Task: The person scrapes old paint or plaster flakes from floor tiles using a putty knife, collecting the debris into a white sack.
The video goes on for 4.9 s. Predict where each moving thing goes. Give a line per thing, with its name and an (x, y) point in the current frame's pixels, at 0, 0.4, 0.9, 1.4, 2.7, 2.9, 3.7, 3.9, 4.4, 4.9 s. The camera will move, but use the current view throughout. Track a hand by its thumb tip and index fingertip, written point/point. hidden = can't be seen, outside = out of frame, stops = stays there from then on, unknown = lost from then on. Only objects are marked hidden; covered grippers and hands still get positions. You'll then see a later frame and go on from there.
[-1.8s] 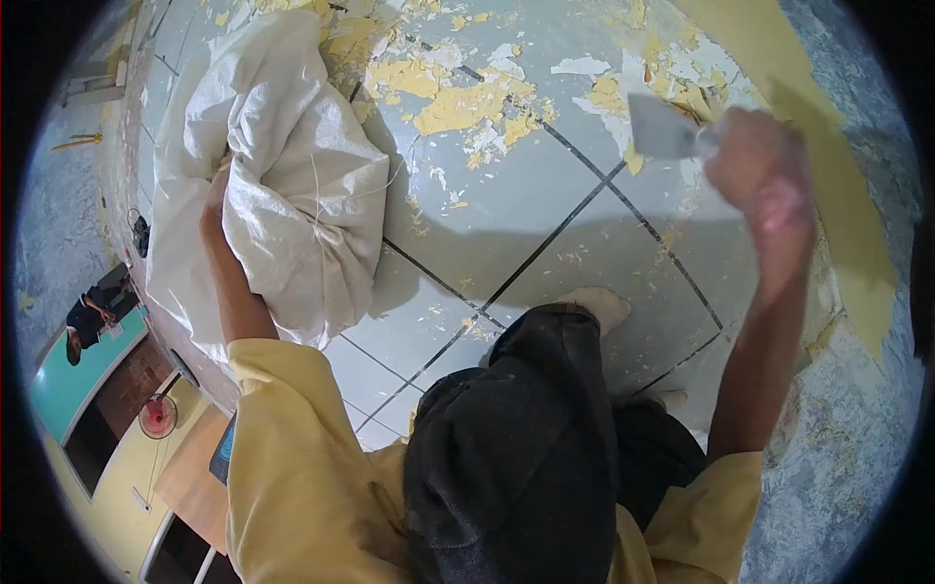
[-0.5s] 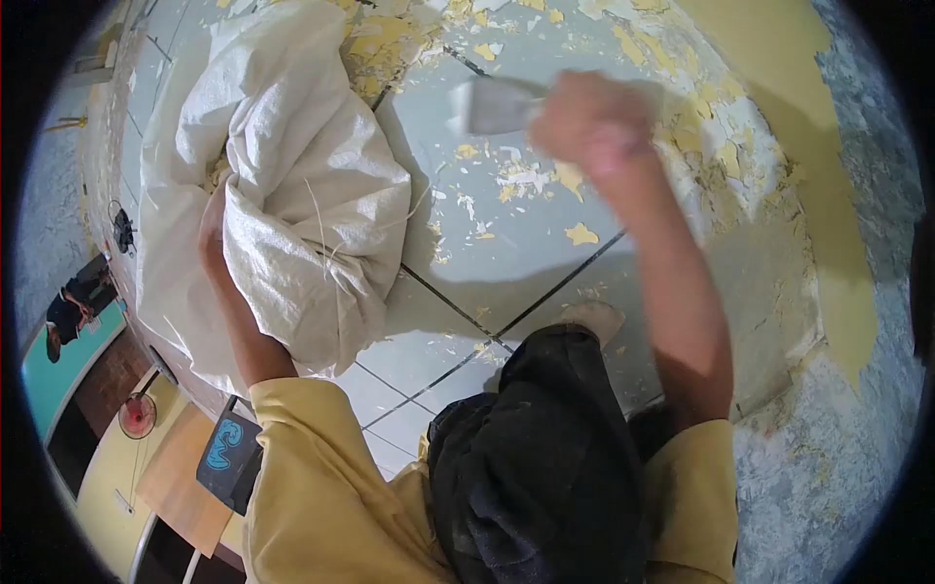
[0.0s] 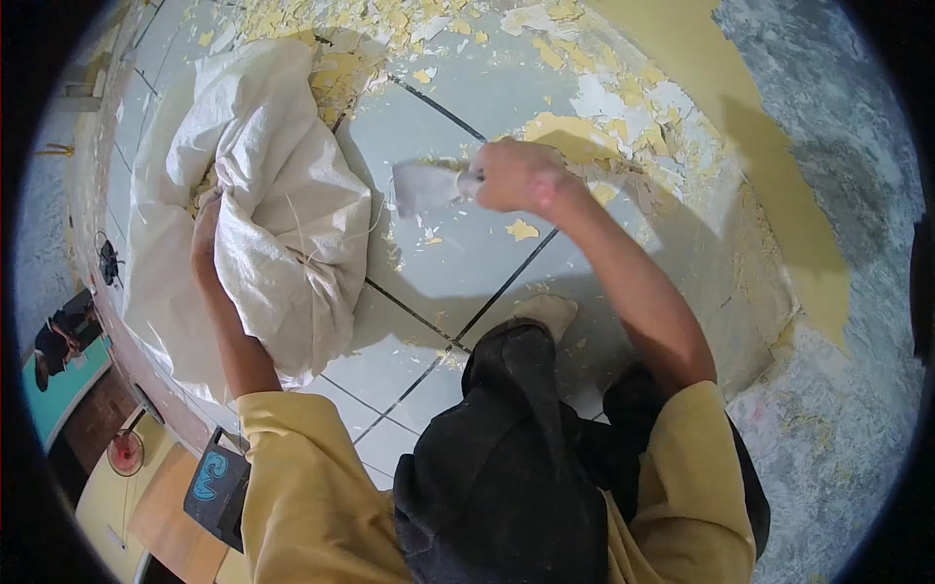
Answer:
metal putty knife with black and yellow handle: (450, 184) (658, 134) (534, 213) (693, 238) (687, 125) (588, 42) (609, 34) (554, 6) (749, 173) (756, 206)
white woven sack: hidden hidden (275, 212) (297, 207) stops
right hand: (492, 181)/(497, 178) (677, 149)/(677, 142) (569, 216)/(572, 212) (709, 259)/(709, 255) (677, 142)/(675, 140) (613, 77)/(606, 75) (636, 60)/(634, 69) (589, 29)/(588, 34) (768, 204)/(766, 202) (756, 244)/(759, 241)

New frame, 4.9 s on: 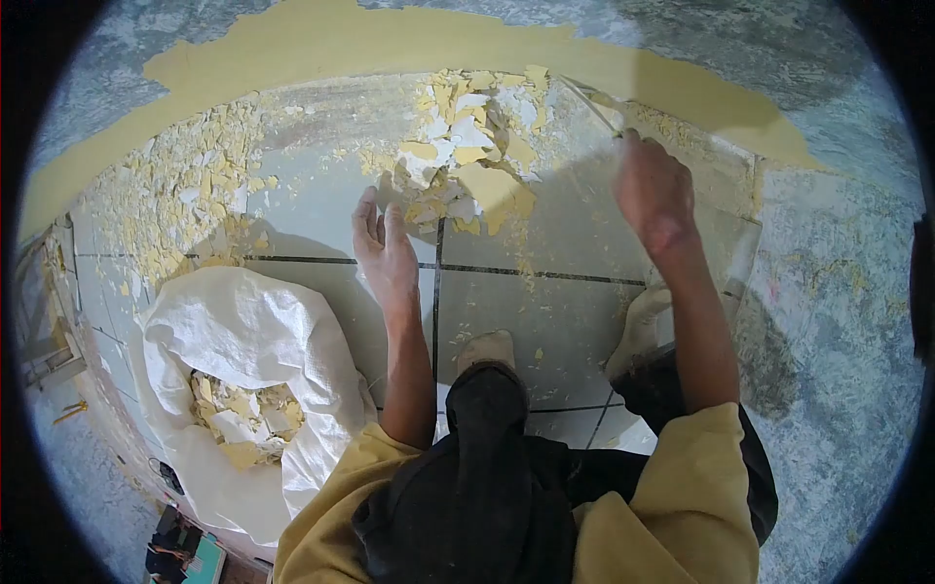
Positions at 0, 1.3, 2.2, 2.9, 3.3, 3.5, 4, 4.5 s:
metal putty knife with black and yellow handle: (605, 120) hidden hidden (595, 135) (602, 137) (606, 138) (615, 141) (634, 142)
left hand: (391, 207)/(371, 191) (383, 209)/(366, 192) (362, 205)/(352, 190) (358, 212)/(352, 195) (351, 212)/(346, 195) (365, 207)/(358, 190) (365, 213)/(353, 197) (481, 215)/(407, 211)
right hand: (630, 160)/(635, 152) (636, 147)/(642, 148) (732, 163)/(732, 156) (629, 118)/(623, 113) (704, 200)/(701, 194) (664, 187)/(659, 180) (676, 151)/(658, 137) (660, 173)/(656, 151)

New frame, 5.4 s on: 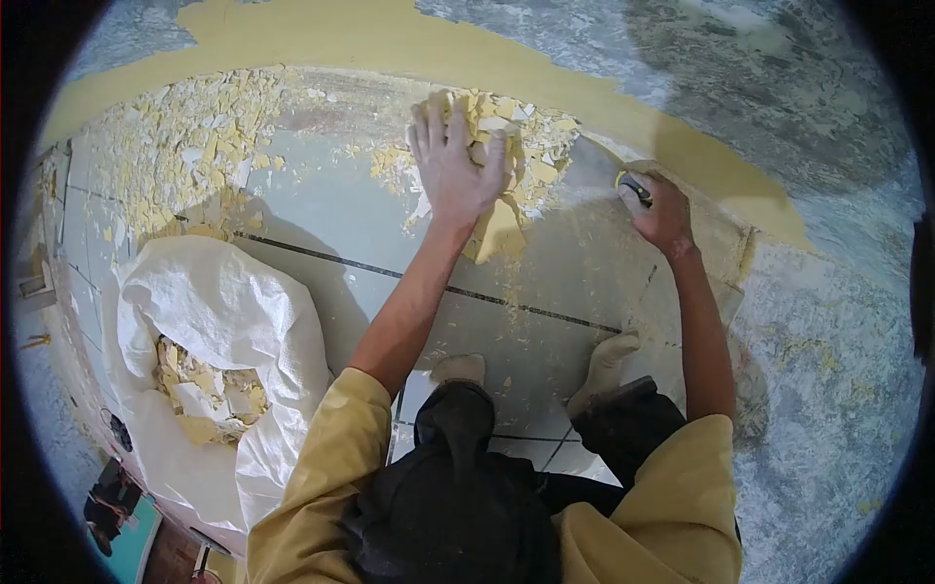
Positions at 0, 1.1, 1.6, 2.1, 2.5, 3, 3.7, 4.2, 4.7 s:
metal putty knife with black and yellow handle: (614, 181) (524, 205) (187, 412) (186, 267) (610, 293) (618, 257) (562, 203) (516, 238) (238, 338)
heap of large yellow and white paint flakes: (497, 158) (471, 152) (190, 384) (209, 394) stops
handful of small yellow paint chips: hidden hidden (476, 223) (476, 223) (476, 223) (476, 223) (512, 218) (485, 224) (223, 321)
left hand: (497, 136)/(457, 102) (443, 187)/(379, 145) (179, 428)/(159, 435) (220, 392)/(198, 377) (387, 177)/(363, 145) (455, 172)/(424, 129) (489, 224)/(469, 179) (470, 231)/(450, 189) (202, 358)/(155, 335)
right hand: (624, 191)/(628, 177) (516, 215)/(524, 195) (199, 419)/(197, 400) (213, 277)/(212, 247) (621, 302)/(622, 305) (626, 267)/(629, 275) (570, 205)/(577, 199) (510, 236)/(519, 232) (231, 343)/(246, 330)

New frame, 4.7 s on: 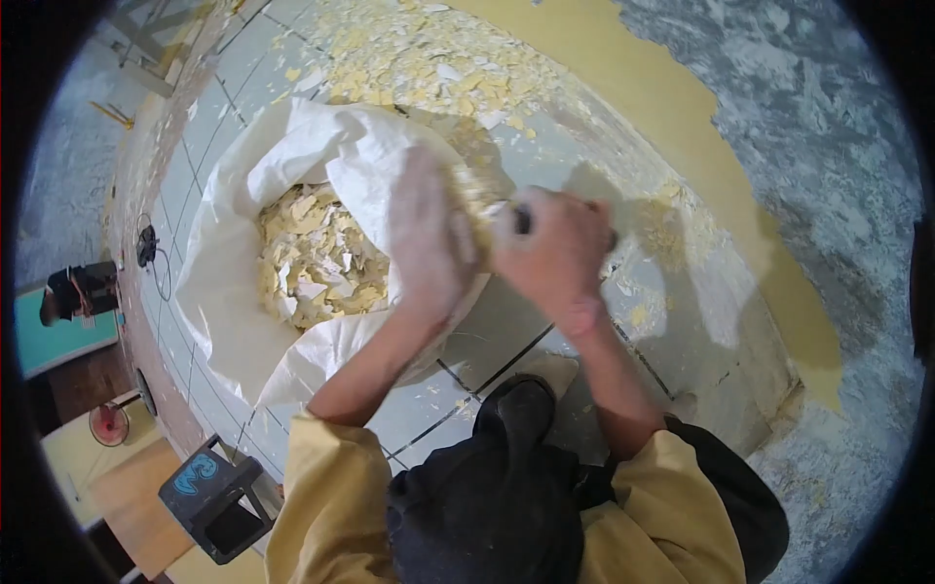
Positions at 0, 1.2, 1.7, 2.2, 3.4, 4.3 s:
metal putty knife with black and yellow handle: (514, 219) (611, 420) (664, 296) (589, 371) (617, 260) (653, 379)
left hand: (449, 211)/(430, 157) (678, 183)/(684, 165) (613, 189)/(615, 170) (570, 243)/(567, 225) (565, 209)/(552, 187) (574, 215)/(562, 193)
right hand: (511, 217)/(521, 220) (613, 423)/(604, 425) (665, 297)/(654, 301) (594, 372)/(587, 374) (620, 256)/(612, 257) (659, 379)/(653, 377)

